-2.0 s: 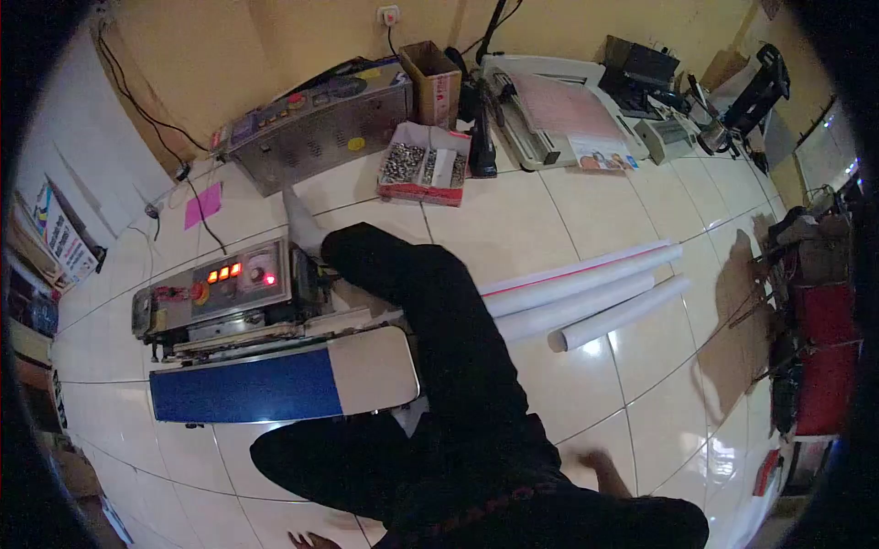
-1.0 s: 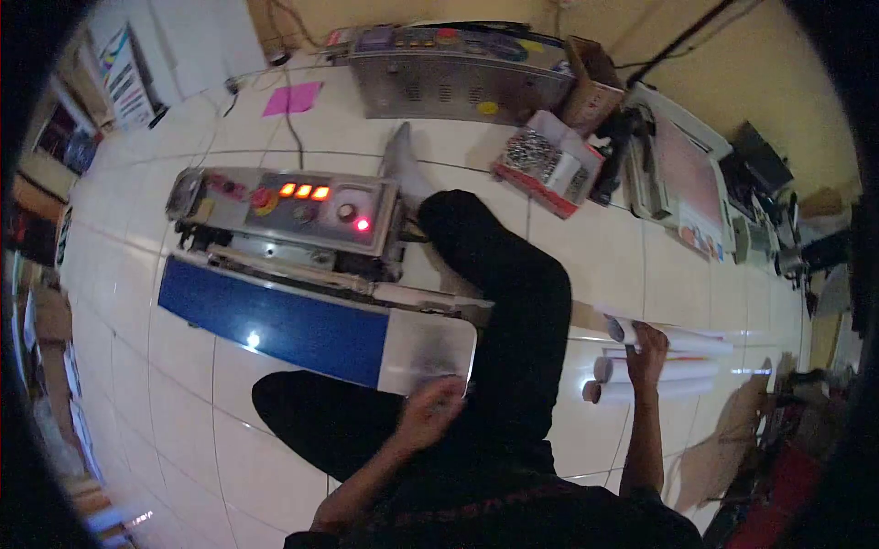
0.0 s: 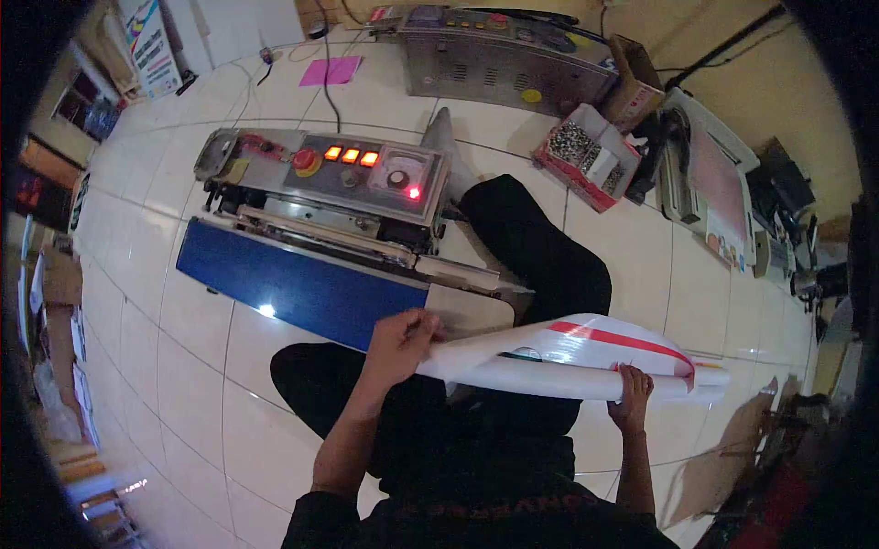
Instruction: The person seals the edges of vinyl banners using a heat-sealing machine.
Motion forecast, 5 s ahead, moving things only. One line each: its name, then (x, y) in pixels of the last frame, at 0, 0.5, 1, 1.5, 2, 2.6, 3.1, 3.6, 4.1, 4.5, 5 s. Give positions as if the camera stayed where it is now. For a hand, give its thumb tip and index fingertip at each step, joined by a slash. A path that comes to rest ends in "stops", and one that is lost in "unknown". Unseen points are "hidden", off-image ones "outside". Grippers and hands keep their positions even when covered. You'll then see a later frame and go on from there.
rolled white banner with red border: (566, 362) (560, 353) (578, 354) (570, 358) (565, 352) (565, 349) (570, 348) (562, 349) (572, 346) (566, 347) (524, 337)
left hand: (430, 323)/(433, 315) (445, 297)/(437, 295) (431, 293)/(436, 279) (436, 300)/(436, 290) (433, 286)/(431, 284) (438, 283)/(437, 281) (437, 283)/(437, 281) (442, 284)/(441, 281) (450, 275)/(445, 270) (438, 286)/(430, 283) (390, 268)/(374, 268)
right hand: (615, 391)/(624, 366) (572, 407)/(574, 365) (484, 322)/(486, 289) (475, 318)/(474, 298) (541, 320)/(541, 309) (545, 320)/(545, 320) (560, 320)/(558, 316) (561, 317)/(559, 316) (565, 312)/(565, 313) (562, 311)/(564, 314) (522, 289)/(524, 291)

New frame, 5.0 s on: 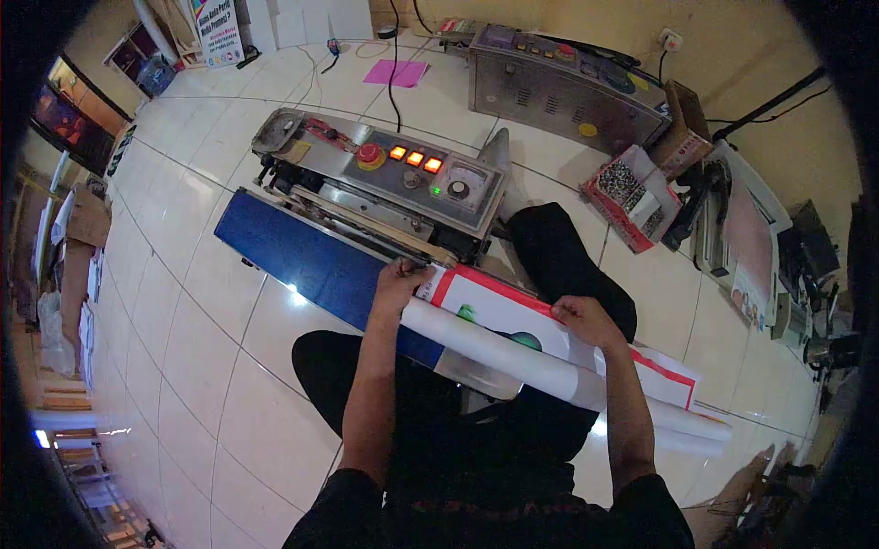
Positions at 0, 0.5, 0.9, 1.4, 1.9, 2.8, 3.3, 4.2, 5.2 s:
rolled white banner with red border: (552, 354) (540, 348) (531, 348) (523, 344) (526, 345) (516, 345) (496, 335) (474, 327) (478, 326)
left hand: (434, 270)/(418, 268) (408, 299)/(398, 294) (482, 328)/(476, 314) (507, 328)/(490, 289) (520, 329)/(505, 287) (529, 331)/(506, 289) (532, 336)/(513, 295) (553, 382)/(545, 359) (524, 362)/(515, 338)
right hand: (554, 311)/(555, 314) (537, 304)/(541, 307) (524, 298)/(541, 307) (508, 293)/(528, 303) (582, 326)/(586, 326) (673, 349)/(672, 350) (679, 350)/(688, 347) (536, 310)/(542, 311) (634, 350)/(633, 352)

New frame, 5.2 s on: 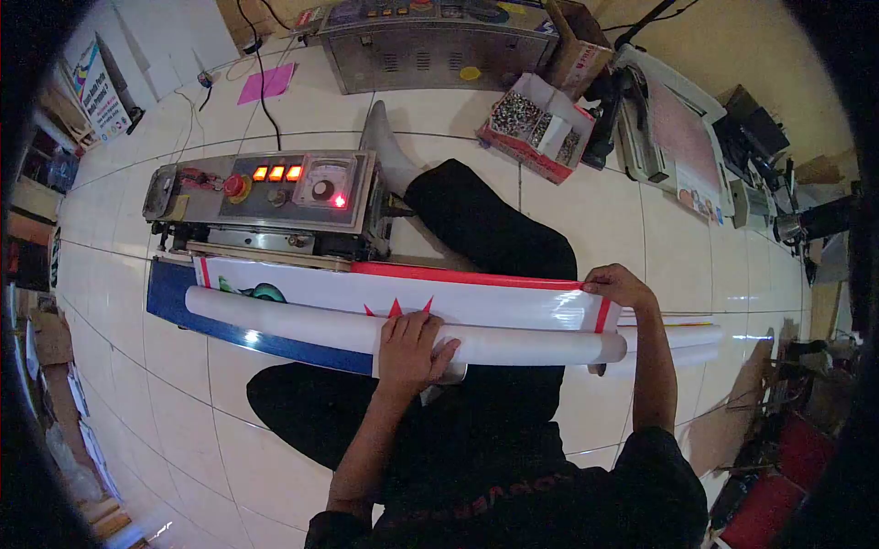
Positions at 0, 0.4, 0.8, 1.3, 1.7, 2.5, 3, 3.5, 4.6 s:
rolled white banner with red border: (398, 318) (395, 314) (383, 317) (354, 315) (340, 311) (324, 311) (309, 311) (293, 309) (260, 315)
left hand: (455, 344)/(438, 322) (439, 343)/(422, 321) (419, 341)/(408, 320) (596, 382)/(597, 372) (580, 366)/(581, 359) (561, 359)/(555, 331) (540, 356)/(540, 329) (521, 354)/(513, 324) (470, 358)/(464, 334)
right hand: (582, 290)/(582, 291) (600, 291)/(596, 286) (588, 286)/(586, 284) (575, 283)/(575, 287) (570, 281)/(569, 286) (552, 280)/(548, 282) (534, 280)/(530, 278) (515, 278)/(513, 281) (471, 277)/(480, 285)

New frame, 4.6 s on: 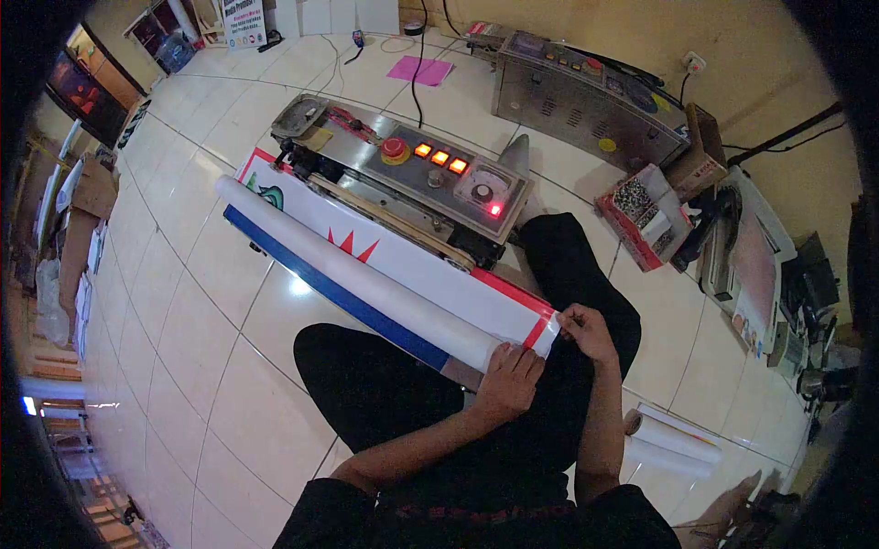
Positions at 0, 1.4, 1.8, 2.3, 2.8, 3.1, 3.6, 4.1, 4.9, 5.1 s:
rolled white banner with red border: (364, 269) (323, 247) (317, 231) (301, 226) (290, 219) (280, 216) (268, 209) (258, 200) (242, 191) (237, 188)
left hand: (535, 380)/(539, 359) (484, 367)/(471, 322) (465, 358)/(442, 314) (438, 342)/(432, 304) (417, 317)/(415, 292) (406, 318)/(403, 284) (386, 311)/(383, 275) (370, 300)/(364, 267) (339, 287)/(333, 251) (332, 282)/(326, 248)
right hand: (559, 316)/(562, 326) (517, 294)/(523, 304) (514, 292)/(521, 304) (510, 293)/(517, 302) (506, 290)/(517, 303) (503, 288)/(514, 301) (501, 289)/(509, 302) (497, 288)/(505, 301) (490, 287)/(498, 300) (489, 288)/(497, 301)

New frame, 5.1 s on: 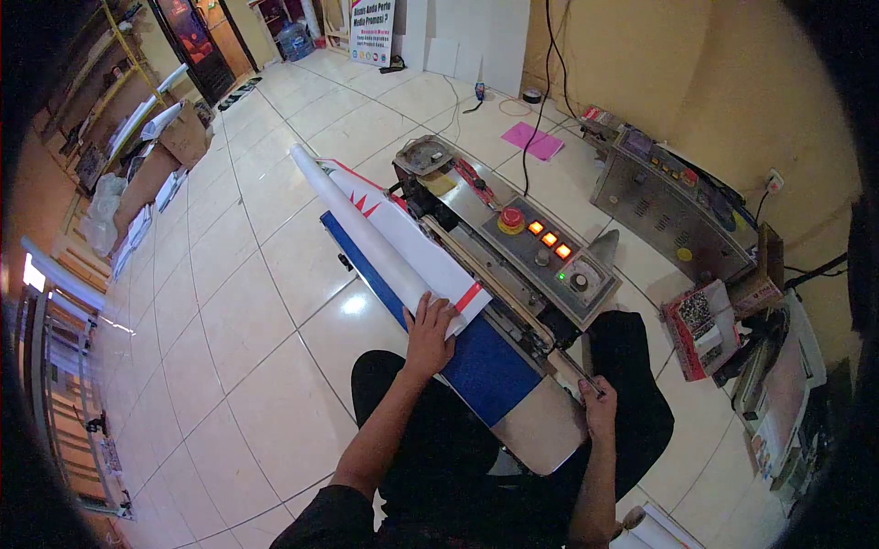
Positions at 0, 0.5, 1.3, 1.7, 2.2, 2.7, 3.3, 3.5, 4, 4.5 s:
rolled white banner with red border: (378, 229) (371, 226) (363, 220) (360, 217) (354, 212) (350, 204) (341, 199) (339, 197) (330, 184) (292, 329)
left hand: (450, 339)/(454, 310) (437, 326)/(442, 298) (417, 306)/(422, 282) (409, 298)/(412, 272) (396, 286)/(400, 263) (382, 275)/(391, 255) (375, 259)/(378, 240) (376, 253)/(373, 232) (341, 241)/(320, 217) (295, 444)/(275, 428)

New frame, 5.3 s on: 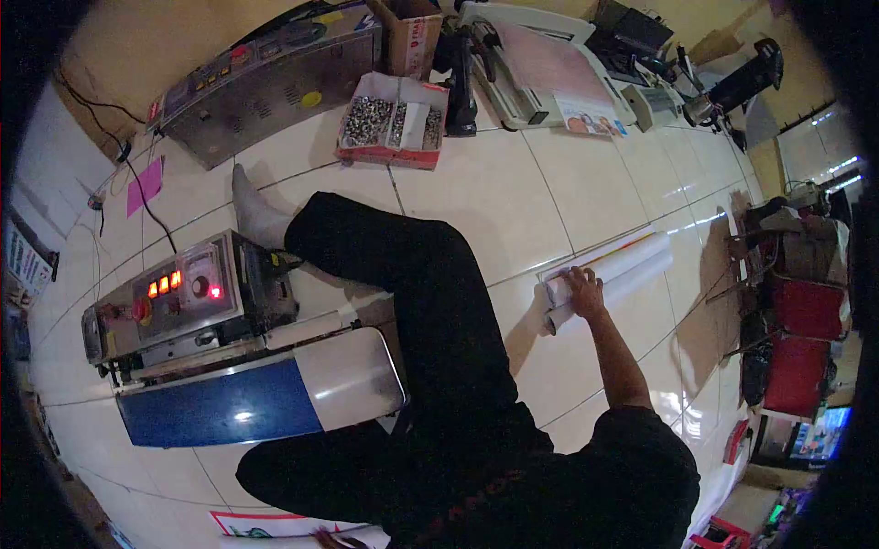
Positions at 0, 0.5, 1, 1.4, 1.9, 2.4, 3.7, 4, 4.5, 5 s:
rolled banner with orange and yellow print: (608, 268) (525, 304) (373, 385) (353, 405) (349, 441) (340, 427) (341, 408) (317, 407) (317, 396) (297, 392)
left hand: (320, 510)/(299, 503) (442, 414)/(437, 380) (315, 418)/(295, 389) (278, 365)/(280, 365) (270, 380)/(267, 369) (276, 371)/(279, 368) (263, 352)/(253, 358) (247, 356)/(239, 355) (233, 360)/(226, 374) (333, 367)/(308, 348)
right hand: (575, 290)/(565, 269) (522, 336)/(528, 317) (449, 389)/(399, 368) (409, 387)/(385, 358) (304, 390)/(290, 359) (347, 365)/(345, 347) (360, 319)/(370, 316) (338, 317)/(351, 313) (376, 285)/(388, 281) (438, 259)/(460, 257)

